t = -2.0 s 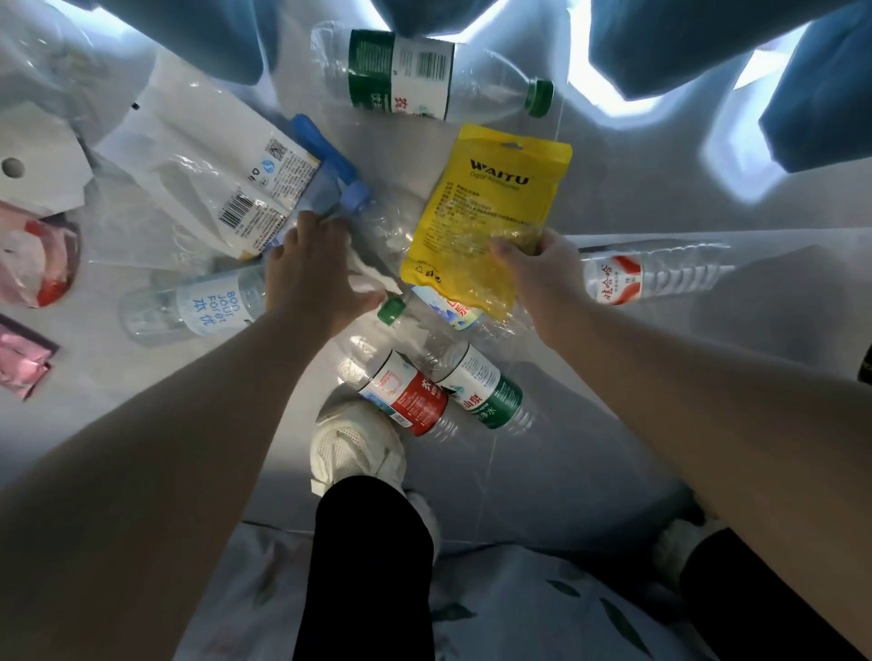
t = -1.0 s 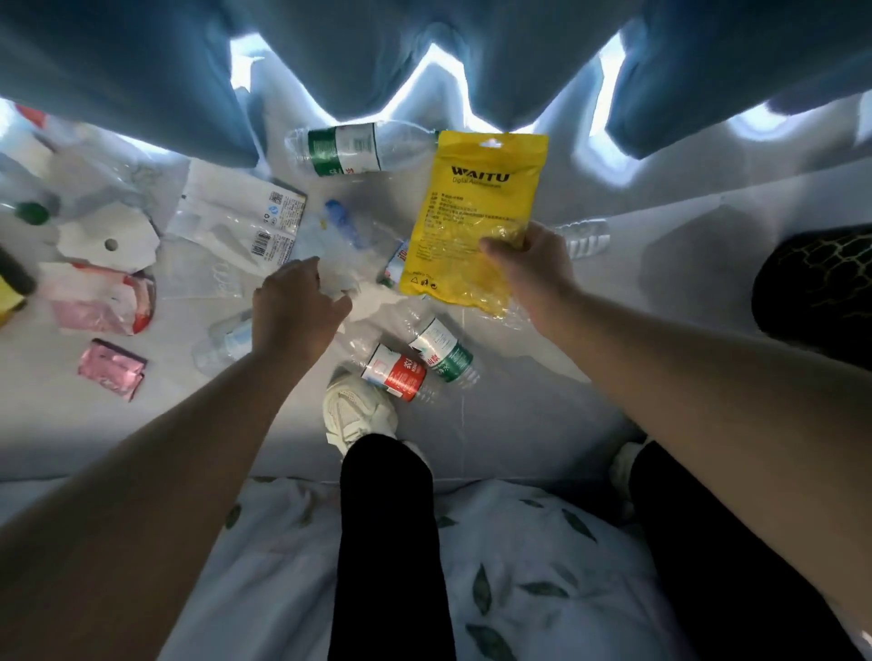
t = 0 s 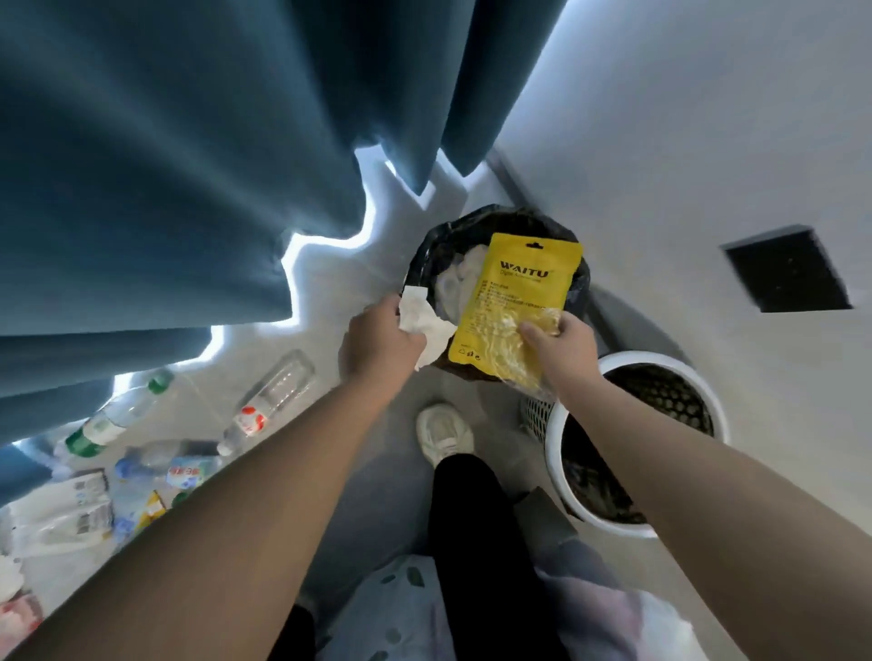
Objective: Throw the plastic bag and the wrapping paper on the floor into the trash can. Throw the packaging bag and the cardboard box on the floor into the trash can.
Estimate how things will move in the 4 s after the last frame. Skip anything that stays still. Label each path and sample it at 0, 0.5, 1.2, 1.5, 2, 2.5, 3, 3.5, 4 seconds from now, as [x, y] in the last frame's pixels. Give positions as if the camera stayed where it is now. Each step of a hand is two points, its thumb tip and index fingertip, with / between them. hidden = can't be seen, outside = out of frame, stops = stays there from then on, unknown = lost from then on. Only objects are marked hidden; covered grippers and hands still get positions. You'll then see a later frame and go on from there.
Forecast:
yellow WAITU pouch with clear wrapper: [515, 307] [500, 289] [500, 293] stops
crumpled white paper: [425, 324] [479, 299] [473, 269] stops
left hand: [416, 333]/[413, 310] [483, 318]/[469, 284] [477, 331]/[473, 297] [473, 344]/[469, 302] [286, 453]/[265, 404] outside outside [43, 575]/[35, 580] [28, 561]/[32, 563]
right hand: [520, 320]/[526, 317] [507, 302]/[519, 299] [484, 348]/[487, 313] [489, 347]/[490, 310] [321, 441]/[312, 382] [93, 615]/[88, 555] outside/[46, 612] [103, 557]/[98, 533] [133, 516]/[110, 498]

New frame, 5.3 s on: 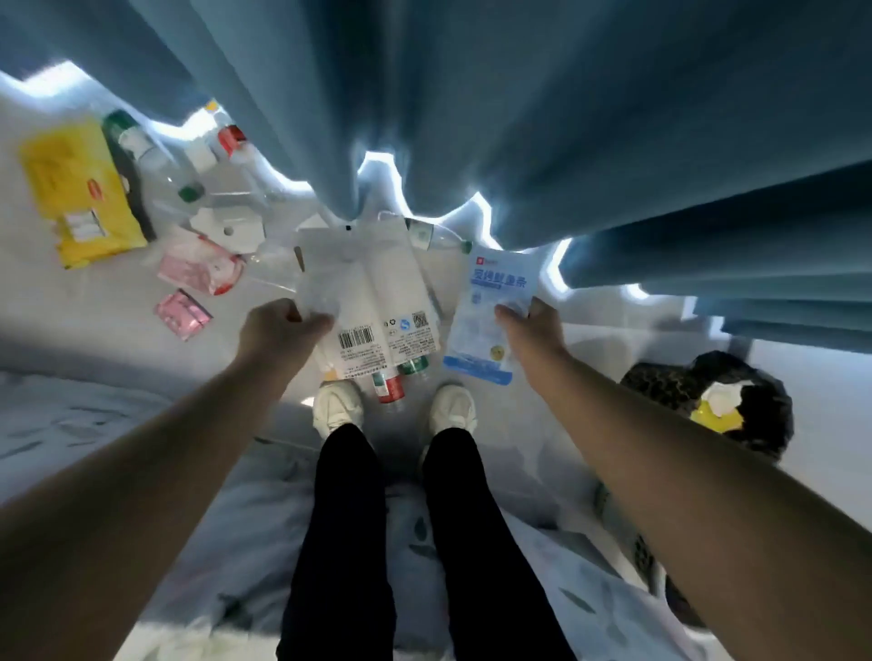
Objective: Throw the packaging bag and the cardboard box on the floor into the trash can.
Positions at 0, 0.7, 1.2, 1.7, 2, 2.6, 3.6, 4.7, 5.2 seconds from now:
white packaging bag with barcode: [368, 297] [767, 403] [756, 412] [716, 414] [705, 406] stops
light blue pouch: [490, 313] [798, 511] [769, 487] [733, 451] [722, 450] stops
small orange-yellow packet: [362, 294] [362, 294] [362, 294] [362, 294] [362, 294] [362, 294] [362, 294] [362, 294] [338, 281]
left hand: [331, 311]/[320, 326] [807, 419]/[772, 409] [779, 403]/[782, 401] [730, 414]/[742, 391] [702, 413]/[729, 413] [741, 427]/[769, 415] [513, 438]/[475, 395] [305, 312]/[274, 304] [309, 279]/[277, 266]
right hand: [499, 306]/[500, 300] [809, 527]/[819, 523] [793, 504]/[781, 499] [748, 465]/[751, 461] [702, 456]/[729, 439] [739, 453]/[761, 438] [584, 434]/[585, 370] [369, 306]/[346, 270] [354, 288]/[332, 258]

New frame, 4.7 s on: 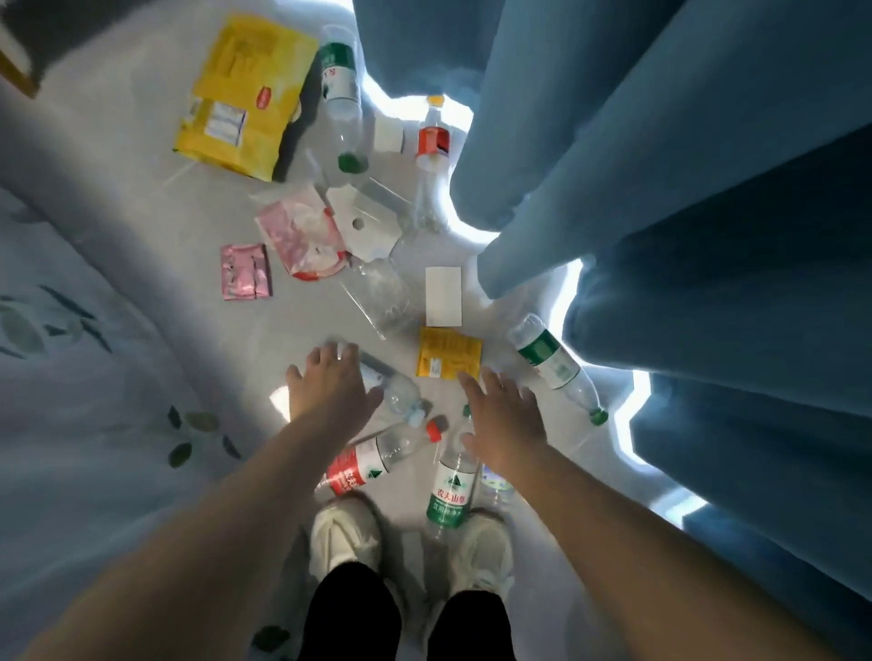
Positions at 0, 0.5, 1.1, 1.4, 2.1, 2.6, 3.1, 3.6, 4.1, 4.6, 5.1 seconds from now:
clear plastic bag: [381, 293] [380, 285] [371, 310] [364, 390] hidden outside outside outside outside outside outside
small orange-yellow packet: [450, 354] [430, 350] [463, 375] [519, 457] outside outside outside outside outside outside outside
left hand: [381, 383]/[352, 344] [401, 327]/[380, 291] [350, 345]/[353, 339] [319, 432]/[324, 418] unknown
right hand: [460, 429]/[462, 364] [441, 370]/[444, 323] [471, 375]/[477, 380] [527, 454]/[531, 463] outside outside outside outside outside outside outside

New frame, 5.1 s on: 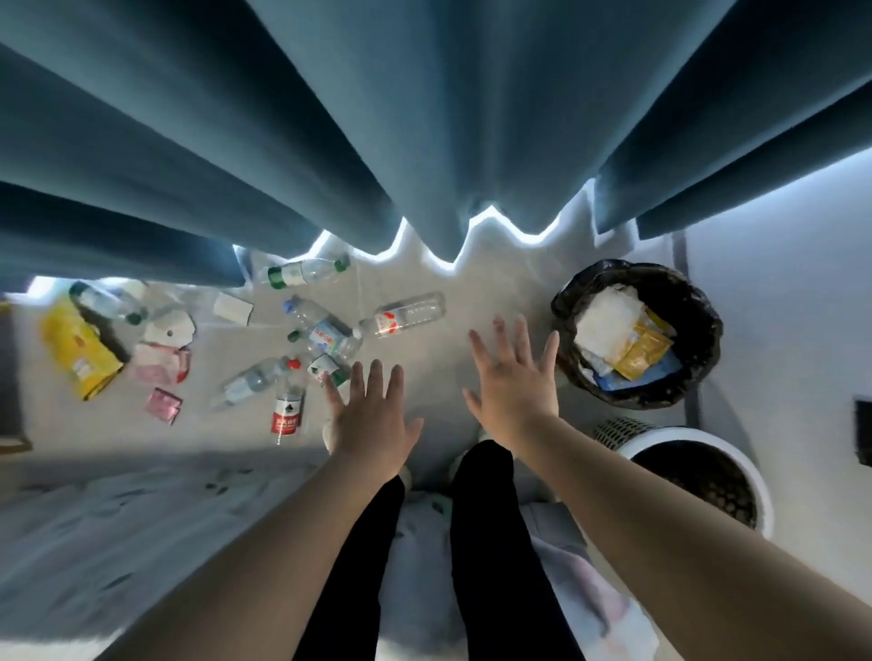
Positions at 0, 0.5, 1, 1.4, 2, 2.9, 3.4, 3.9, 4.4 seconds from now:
small pink foil packet: [163, 405] [163, 405] [163, 405] [163, 405] [163, 405] [166, 396] [146, 407] outside [9, 350]
white rectangular card: [233, 309] [233, 309] [233, 309] [233, 309] [233, 309] [242, 308] [208, 317] [77, 336] [124, 318]
left hand: [421, 409]/[395, 356] [200, 439]/[174, 399] [102, 445]/[71, 422] [91, 418]/[63, 404] [81, 423]/[66, 417] [176, 395]/[162, 407] [149, 413]/[140, 409] outside [9, 366]/outside
right hand: [464, 381]/[473, 322] [266, 413]/[269, 357] [165, 379]/[163, 331] [147, 361]/[138, 323] [147, 359]/[145, 323] [239, 319]/[248, 295] [207, 324]/[211, 309] [58, 352]/[83, 327] [98, 329]/[130, 309]

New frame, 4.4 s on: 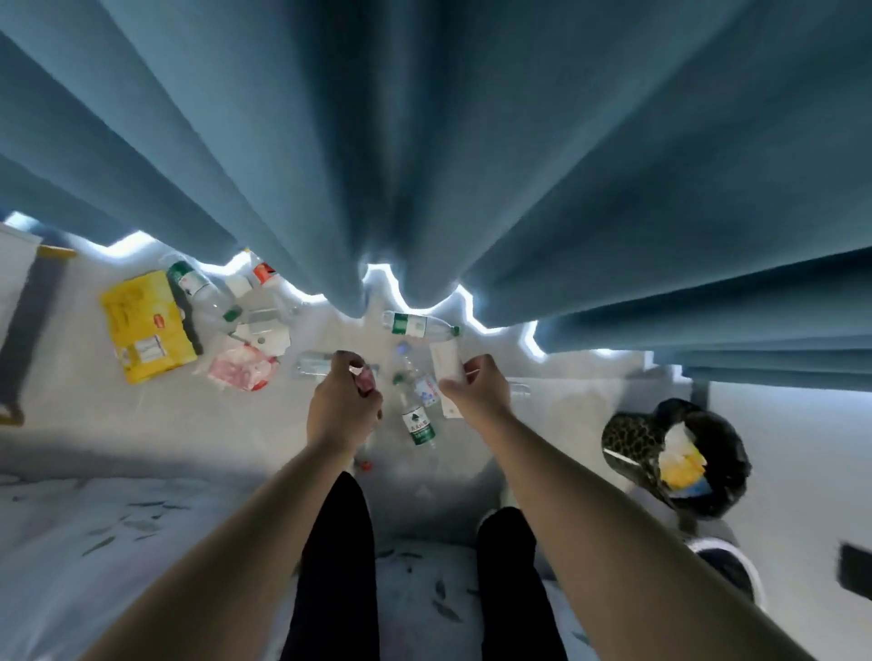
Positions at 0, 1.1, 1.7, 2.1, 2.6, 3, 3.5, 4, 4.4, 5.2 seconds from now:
small pink foil packet: [364, 379] [717, 459] [673, 455] [666, 452] stops
white rectangular card: [447, 373] [727, 481] [684, 459] stops
left hand: [370, 395]/[363, 368] [722, 466]/[728, 451] [676, 469]/[680, 444] [688, 471]/[692, 445] [617, 460]/[615, 421] [470, 439]/[456, 399] [257, 438]/[231, 402] [164, 452]/[139, 424] [156, 401]/[131, 377] [242, 364]/[211, 355]
right hand: [441, 381]/[463, 370] [733, 492]/[746, 496] [684, 480]/[697, 460] [698, 475]/[717, 456] [642, 461]/[659, 428] [509, 424]/[516, 384] [346, 409]/[339, 369] [283, 392]/[278, 355] [262, 369]/[252, 343] [264, 348]/[289, 320]

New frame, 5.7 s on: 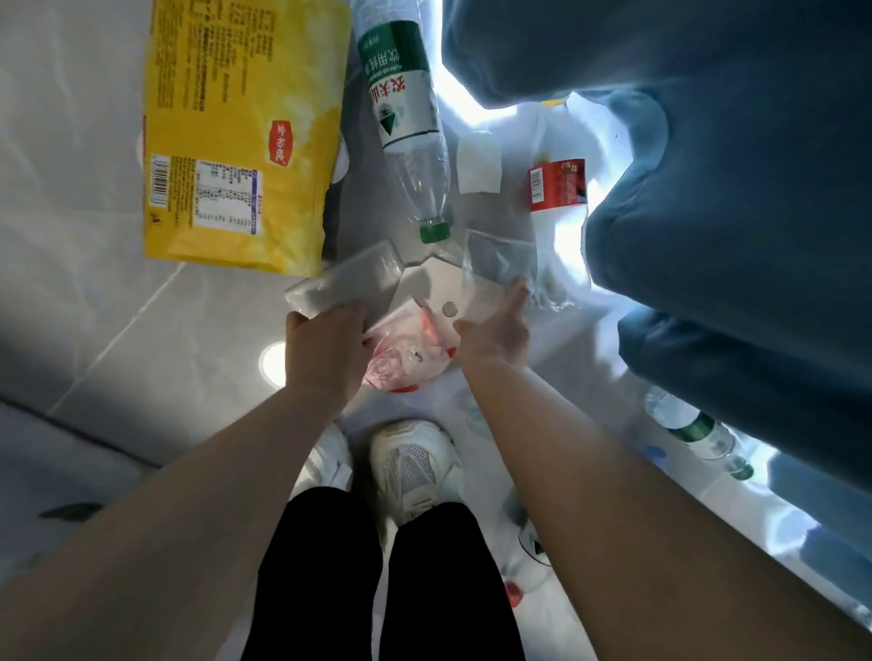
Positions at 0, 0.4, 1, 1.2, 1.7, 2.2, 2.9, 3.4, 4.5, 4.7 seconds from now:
pink and clear plastic bag: [399, 341] [352, 357] hidden hidden hidden hidden hidden outside outside outside
white cardboard piece with hole: [447, 300] [481, 341] hidden hidden hidden hidden hidden outside outside outside
left hand: [370, 328]/[362, 330] [310, 365]/[291, 375] unknown
right hand: [465, 324]/[525, 279] [524, 352]/[539, 339] unknown

